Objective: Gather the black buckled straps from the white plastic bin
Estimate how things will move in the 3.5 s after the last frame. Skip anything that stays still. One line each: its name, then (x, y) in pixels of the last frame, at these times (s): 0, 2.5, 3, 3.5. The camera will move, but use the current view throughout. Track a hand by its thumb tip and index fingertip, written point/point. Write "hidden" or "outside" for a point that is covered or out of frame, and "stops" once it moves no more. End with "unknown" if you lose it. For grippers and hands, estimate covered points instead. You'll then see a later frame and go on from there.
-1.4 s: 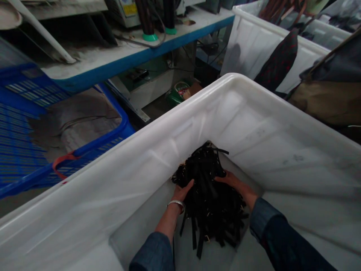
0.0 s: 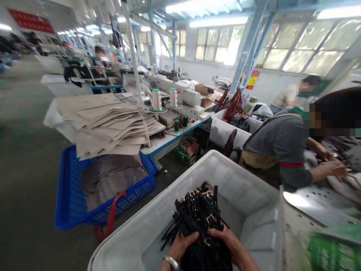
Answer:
right hand: (213, 234)/(209, 220) outside unknown

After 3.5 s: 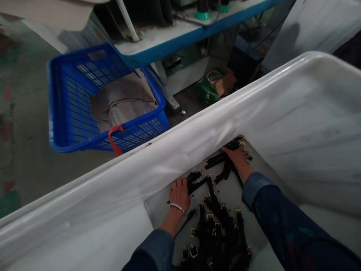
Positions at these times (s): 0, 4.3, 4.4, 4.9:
single black buckled strap: hidden (312, 230) (296, 217) (287, 211)
left hand: (189, 196)/(186, 180) (193, 228)/(189, 215) (193, 214)/(189, 201) (194, 204)/(191, 199)
right hand: (223, 149)/(244, 146) (285, 236)/(288, 231) (277, 224)/(280, 214) (279, 210)/(279, 207)

